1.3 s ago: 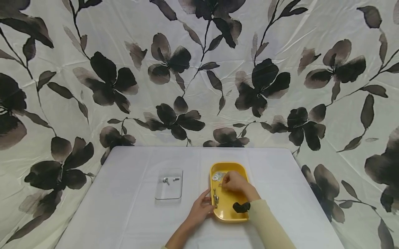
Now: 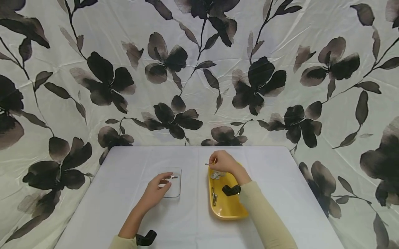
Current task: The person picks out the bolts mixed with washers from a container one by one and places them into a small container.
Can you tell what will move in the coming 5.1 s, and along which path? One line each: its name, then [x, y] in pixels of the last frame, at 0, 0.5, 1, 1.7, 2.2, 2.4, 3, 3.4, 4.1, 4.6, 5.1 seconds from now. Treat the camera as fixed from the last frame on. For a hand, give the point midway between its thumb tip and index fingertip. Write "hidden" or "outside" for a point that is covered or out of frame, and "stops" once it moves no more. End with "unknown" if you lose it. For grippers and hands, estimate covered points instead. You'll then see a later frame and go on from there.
small silver bolt: [207, 164] [204, 163] [200, 164] [186, 164] [174, 167] [171, 169] [166, 173] [168, 177] [162, 190] stops
left hand: [166, 177] [150, 175] [149, 177] [152, 181] [152, 181] [152, 181] [153, 181] [153, 181] [152, 178] [166, 177] [184, 180]
right hand: [205, 165] [201, 164] [198, 164] [185, 164] [173, 167] [170, 170] [164, 173] [165, 173] [181, 168] [195, 165] [206, 169]

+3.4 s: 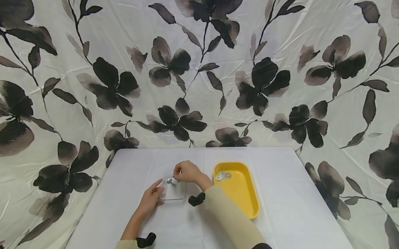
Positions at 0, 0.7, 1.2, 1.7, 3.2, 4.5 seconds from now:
small silver bolt: [173, 179] [167, 193] stops
left hand: [158, 183] [157, 180] [171, 178] [189, 181] [210, 192] [211, 191]
right hand: [170, 175] [185, 170] [199, 167] [210, 170] [213, 188] [215, 186]

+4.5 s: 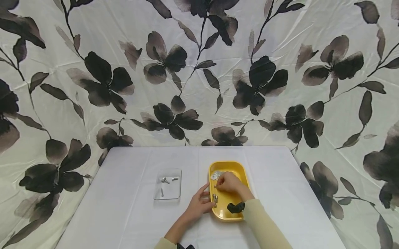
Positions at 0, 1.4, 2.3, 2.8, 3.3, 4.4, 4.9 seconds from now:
small silver bolt: [215, 187] [203, 168] [183, 167] [174, 171] [169, 174] [163, 181] [167, 183]
left hand: [207, 191] [173, 181] [145, 183] [149, 185] [151, 185] [152, 186] [150, 182]
right hand: [211, 186] [199, 168] [179, 167] [170, 170] [166, 174] [159, 181] [166, 178]

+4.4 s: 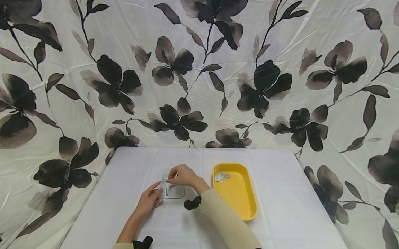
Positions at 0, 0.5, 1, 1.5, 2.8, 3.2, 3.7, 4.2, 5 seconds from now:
left hand: [157, 184] [155, 181] [160, 174] [175, 176] [200, 184] [205, 189] [209, 192] stops
right hand: [164, 180] [171, 178] [184, 174] [195, 173] [212, 184] [212, 190] [211, 193] [213, 189] [213, 193]

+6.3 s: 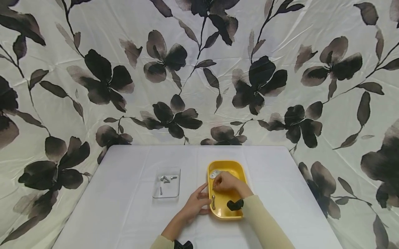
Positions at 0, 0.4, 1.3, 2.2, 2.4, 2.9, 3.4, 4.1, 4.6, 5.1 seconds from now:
small silver bolt: [214, 187] [213, 179] [198, 172] [176, 170] [173, 171] [168, 174] [164, 176] [164, 177] [163, 191] [163, 191]
left hand: [204, 190] [198, 185] [161, 176] [148, 181] [150, 182] [150, 183] [151, 183] [151, 183] [151, 174] [172, 173]
right hand: [208, 187] [209, 181] [193, 172] [172, 170] [170, 170] [165, 172] [160, 175] [159, 176] [169, 174] [181, 172]

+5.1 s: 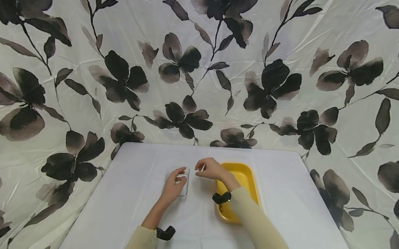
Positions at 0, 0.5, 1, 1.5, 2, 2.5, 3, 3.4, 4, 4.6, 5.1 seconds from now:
small silver bolt: [221, 200] [221, 200] [221, 200] [221, 200] [220, 200] [221, 198] [222, 192] [221, 195] [221, 196] [222, 188] [224, 191]
left hand: [181, 172] [200, 177] [210, 187] [213, 191] [213, 193] stops
right hand: [190, 171] [207, 173] [214, 183] [216, 190] [214, 194] [214, 192] [217, 190] [215, 193] [215, 194] [214, 188] [217, 190]

